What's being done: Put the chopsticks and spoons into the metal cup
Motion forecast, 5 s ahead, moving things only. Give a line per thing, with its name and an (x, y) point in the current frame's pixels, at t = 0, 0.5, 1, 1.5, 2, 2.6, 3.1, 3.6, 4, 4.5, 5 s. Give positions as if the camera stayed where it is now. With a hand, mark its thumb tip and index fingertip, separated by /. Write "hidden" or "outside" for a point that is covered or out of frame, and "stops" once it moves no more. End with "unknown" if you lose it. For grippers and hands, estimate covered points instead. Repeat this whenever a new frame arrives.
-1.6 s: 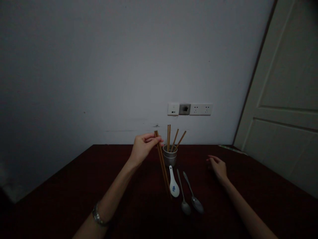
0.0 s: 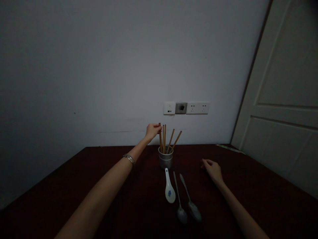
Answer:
white ceramic spoon: (169, 188) (169, 188) (169, 188) (169, 188) (169, 188) (169, 187) (169, 188) (168, 183) (162, 162) (159, 158) (163, 150)
left hand: (162, 127)/(162, 128) (163, 129)/(164, 130) (165, 131)/(163, 131) (154, 128)/(153, 129) (155, 162)/(152, 166) (168, 171)/(165, 176) (171, 172)/(166, 179) (169, 168)/(163, 174) (160, 148)/(155, 156) (157, 143)/(153, 151) (156, 146)/(155, 150)
right hand: (203, 160)/(201, 164) (203, 160)/(201, 164) (203, 161)/(201, 164) (202, 161)/(200, 164) (202, 162)/(200, 164) (202, 162)/(200, 164) (201, 162)/(199, 164) (202, 161)/(200, 163) (193, 145)/(191, 149) (164, 171)/(166, 175) (174, 154)/(173, 156)

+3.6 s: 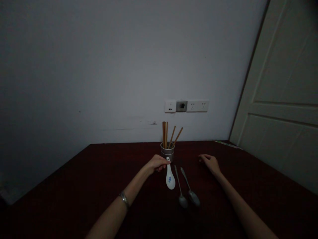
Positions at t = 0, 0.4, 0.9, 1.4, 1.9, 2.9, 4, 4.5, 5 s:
white ceramic spoon: (169, 175) (164, 155) (162, 151) (165, 145) (174, 157) (168, 138) (165, 144) stops
left hand: (171, 162)/(165, 167) (162, 142)/(158, 150) (160, 138)/(156, 145) (159, 141)/(158, 145) (174, 165)/(173, 167) (155, 159)/(155, 163) (151, 158)/(151, 160) stops
right hand: (201, 155)/(199, 157) (193, 140)/(191, 144) (167, 162)/(168, 167) (176, 148)/(174, 150) (177, 144)/(175, 144) (168, 127)/(168, 127) (163, 139)/(164, 139) (164, 142)/(165, 142) (164, 143)/(165, 142)

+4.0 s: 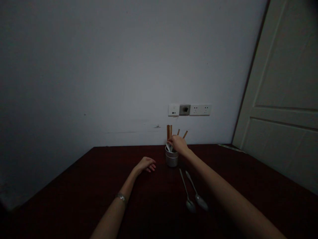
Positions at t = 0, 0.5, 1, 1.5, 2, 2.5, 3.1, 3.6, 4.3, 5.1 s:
slender metal spoon: (186, 191) (186, 191) (186, 191) (186, 191) (186, 191) (186, 191) (186, 191) (186, 191) (187, 190) (179, 158)
left hand: (156, 161)/(156, 164) (156, 162)/(156, 164) (155, 162)/(156, 164) (155, 162)/(156, 164) (155, 162)/(156, 164) (154, 162)/(155, 164) (155, 163)/(155, 164) (180, 185)/(185, 182) (184, 191)/(186, 191) (180, 159)/(180, 157)
right hand: (168, 142)/(169, 142) (169, 145)/(169, 145) (169, 146)/(169, 145) (173, 145)/(170, 144) (175, 142)/(171, 141) (198, 159)/(197, 156) (201, 169)/(200, 165) stops

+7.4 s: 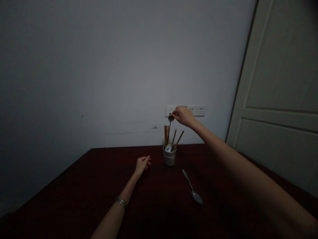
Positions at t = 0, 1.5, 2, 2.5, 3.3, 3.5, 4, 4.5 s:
slender metal spoon: (169, 129) (165, 142) stops
left hand: (149, 156)/(150, 160) (149, 157)/(150, 162) (150, 157)/(150, 162) (150, 157)/(150, 162) (146, 150)/(147, 155) (168, 155)/(167, 157) (200, 208)/(199, 202) (198, 200)/(199, 200)
right hand: (172, 115)/(173, 116) (166, 139)/(165, 137) (166, 139)/(164, 137) (182, 142)/(177, 137) (199, 171)/(197, 166) stops

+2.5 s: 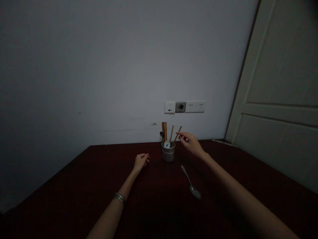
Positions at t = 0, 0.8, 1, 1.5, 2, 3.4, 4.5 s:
large metal spoon: (190, 183) (190, 183) (190, 183) (190, 181) (191, 181) (174, 152) (173, 150)
left hand: (149, 154)/(149, 158) (145, 146)/(146, 151) (166, 151)/(166, 153) (198, 202)/(197, 197) (196, 195)/(197, 195) (177, 144)/(175, 146) (174, 146)/(173, 147)
right hand: (180, 138)/(176, 133) (198, 167)/(195, 162) (198, 167)/(195, 162) (198, 167)/(195, 162) (198, 167)/(195, 162) (178, 158)/(177, 153) (174, 150)/(172, 151)

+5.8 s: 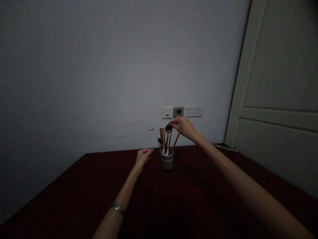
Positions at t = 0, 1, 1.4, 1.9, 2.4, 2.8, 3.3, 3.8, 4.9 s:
large metal spoon: (167, 139) (165, 148) stops
single wooden chopstick: (176, 141) (176, 141) (176, 141) (175, 141) (174, 139) (171, 140) stops
left hand: (154, 149)/(153, 153) (157, 158)/(157, 158) (158, 160)/(157, 155) (163, 162)/(156, 153) (171, 159)/(160, 146) (171, 158)/(161, 148) (171, 158)/(162, 148) (171, 158)/(160, 147) (149, 163)/(144, 158)
right hand: (170, 125)/(168, 125) (167, 143)/(166, 145) (174, 136)/(174, 139) (175, 141)/(176, 144) (173, 139)/(173, 142) (170, 138)/(170, 141) (168, 138)/(168, 140) (174, 137)/(173, 140) (183, 163)/(182, 160)

